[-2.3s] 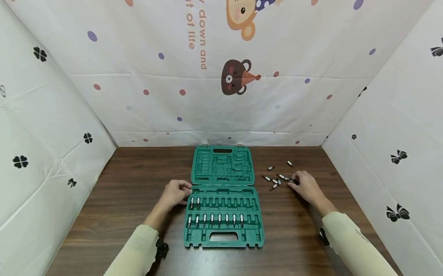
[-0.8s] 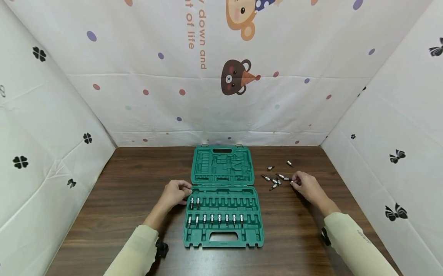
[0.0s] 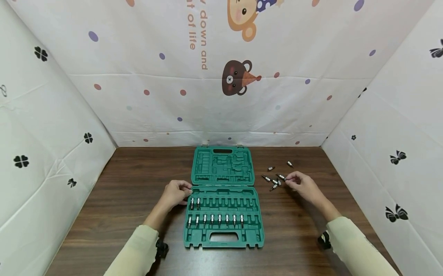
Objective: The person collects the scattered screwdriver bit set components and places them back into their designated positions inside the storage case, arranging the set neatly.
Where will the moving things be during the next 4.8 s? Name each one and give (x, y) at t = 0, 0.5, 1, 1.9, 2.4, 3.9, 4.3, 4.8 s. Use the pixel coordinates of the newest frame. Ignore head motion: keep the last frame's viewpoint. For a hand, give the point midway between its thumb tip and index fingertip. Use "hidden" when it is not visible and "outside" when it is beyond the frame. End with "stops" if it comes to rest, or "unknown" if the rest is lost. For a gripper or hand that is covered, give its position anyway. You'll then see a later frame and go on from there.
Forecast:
silver socket with dark screwdriver bit: (287, 182) (272, 187) (258, 192) (228, 192) (214, 193) (204, 202) stops
right hand: (289, 182) (275, 186) (258, 190) (228, 189) (214, 195) (203, 203) (202, 200) (202, 199)

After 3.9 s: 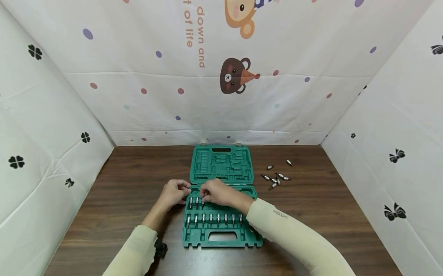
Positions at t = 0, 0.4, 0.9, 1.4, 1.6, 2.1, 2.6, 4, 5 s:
right hand: (201, 203) (201, 199) (200, 198) (201, 199) (203, 199) (213, 196) (227, 193) (282, 178) (287, 180)

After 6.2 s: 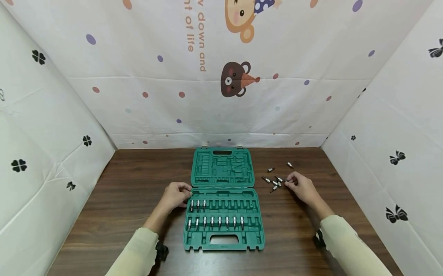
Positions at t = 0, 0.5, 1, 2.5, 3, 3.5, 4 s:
silver socket with dark screwdriver bit: (287, 181) (280, 180) (266, 180) (219, 195) (212, 200) (210, 203) (210, 204)
right hand: (289, 183) (283, 182) (269, 182) (219, 197) (212, 203) stops

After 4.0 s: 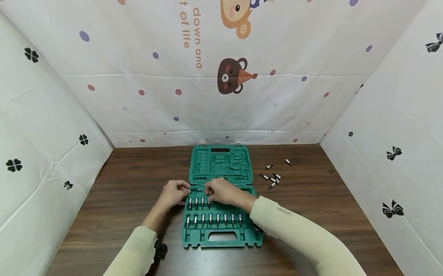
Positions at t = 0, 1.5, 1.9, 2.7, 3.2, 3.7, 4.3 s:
right hand: (207, 201) (208, 200) (211, 200) (231, 190) (248, 182) (268, 173) (283, 165)

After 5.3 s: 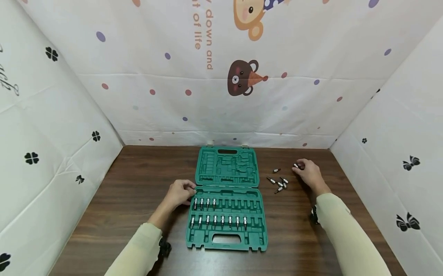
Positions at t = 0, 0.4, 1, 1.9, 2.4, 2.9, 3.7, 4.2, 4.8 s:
silver socket with dark screwdriver bit: (296, 166) (296, 167) (296, 167) (298, 170) (293, 169) (280, 173) (253, 182) (239, 189) (227, 196)
right hand: (298, 166) (299, 168) (299, 168) (300, 171) (296, 170) (283, 174) (256, 183) (240, 188) (227, 196)

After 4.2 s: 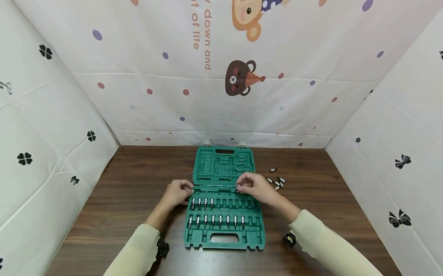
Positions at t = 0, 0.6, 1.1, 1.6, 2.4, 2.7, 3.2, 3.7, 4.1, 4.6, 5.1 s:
silver socket with dark screwdriver bit: (237, 189) (225, 195) (220, 199) (218, 202) stops
right hand: (238, 188) (225, 196) (220, 200) (217, 203) (217, 201) (217, 201) (218, 202) (227, 196) (239, 192) (257, 187) (272, 176)

